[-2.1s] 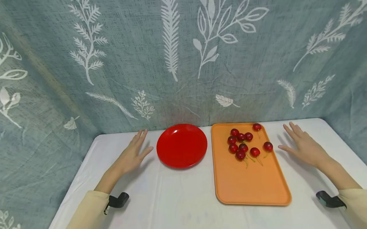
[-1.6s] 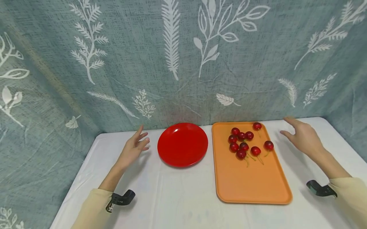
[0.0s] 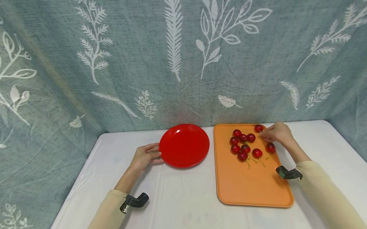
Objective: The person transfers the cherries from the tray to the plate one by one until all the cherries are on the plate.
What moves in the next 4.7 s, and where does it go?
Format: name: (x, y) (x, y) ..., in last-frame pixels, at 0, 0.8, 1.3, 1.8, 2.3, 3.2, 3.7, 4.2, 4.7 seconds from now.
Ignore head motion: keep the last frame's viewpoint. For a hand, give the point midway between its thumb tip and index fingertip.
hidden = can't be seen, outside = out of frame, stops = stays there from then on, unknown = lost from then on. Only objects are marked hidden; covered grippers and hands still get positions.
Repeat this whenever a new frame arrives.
red cherry with stem: (259, 128) (256, 122) (246, 115) (233, 115) (218, 120) (191, 130) (181, 131) stops
right hand: (252, 135) (251, 128) (241, 121) (227, 121) (213, 127) (186, 134) (176, 135) (178, 135) (182, 127)

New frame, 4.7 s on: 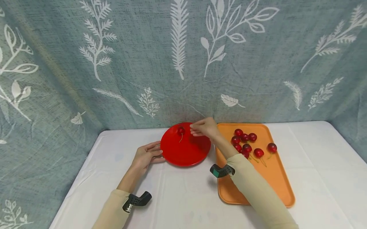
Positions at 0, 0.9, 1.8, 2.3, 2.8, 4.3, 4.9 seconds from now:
red cherry with stem: (272, 148) (272, 148) (272, 147) (270, 145) (263, 138) stops
red cherry with stem: (259, 153) (259, 153) (259, 153) (259, 153) (259, 153) (260, 146) (241, 126)
right hand: (184, 126) (238, 116) (264, 150) (260, 150) (255, 149) (255, 153) (234, 133)

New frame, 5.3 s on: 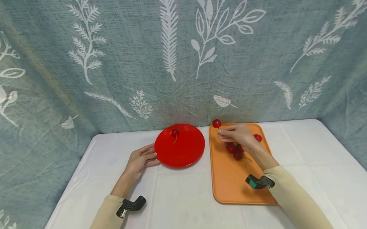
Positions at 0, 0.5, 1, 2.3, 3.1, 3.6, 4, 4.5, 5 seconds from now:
red cherry with stem: (216, 123) (194, 126) (183, 127) (184, 131) stops
red cherry with stem: (240, 148) (240, 148) (240, 148) (240, 148) (240, 148) (240, 148) (240, 148) (240, 148) (246, 143)
right hand: (211, 131) (188, 133) (177, 133) (185, 130) (219, 132) (236, 145) (235, 154) (235, 155) (240, 152)

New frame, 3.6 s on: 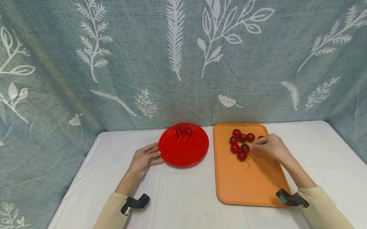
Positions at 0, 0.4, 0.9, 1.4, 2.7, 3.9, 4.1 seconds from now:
red cherry with stem: (245, 148) (245, 148) (244, 149) (251, 144) (222, 133) (194, 131) (194, 131)
right hand: (241, 146) (240, 155) (240, 156) (244, 153) (216, 139) (188, 136) (188, 136)

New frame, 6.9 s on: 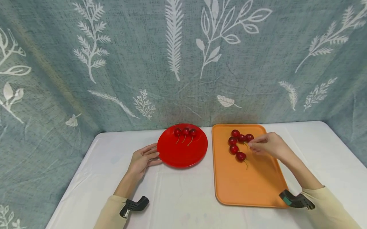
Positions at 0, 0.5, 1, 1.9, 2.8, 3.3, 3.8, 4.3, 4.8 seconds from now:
red cherry with stem: (241, 156) (241, 156) (242, 156) (228, 139) (197, 134) (199, 133) (194, 132) stops
right hand: (239, 145) (240, 162) (236, 162) (221, 145) (192, 139) (191, 138) (189, 137) (190, 135) (203, 128)

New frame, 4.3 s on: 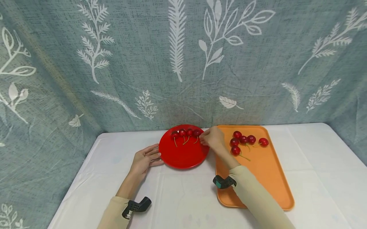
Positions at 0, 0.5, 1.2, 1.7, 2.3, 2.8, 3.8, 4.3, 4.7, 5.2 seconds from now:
red cherry with stem: (235, 150) (235, 150) (235, 150) (235, 150) (234, 151) (235, 137) (210, 129) (191, 134) (182, 136) (180, 138)
right hand: (192, 136) (205, 129) (231, 145) (231, 155) (231, 155) (230, 144) (207, 135) (187, 139) (179, 141) (176, 142)

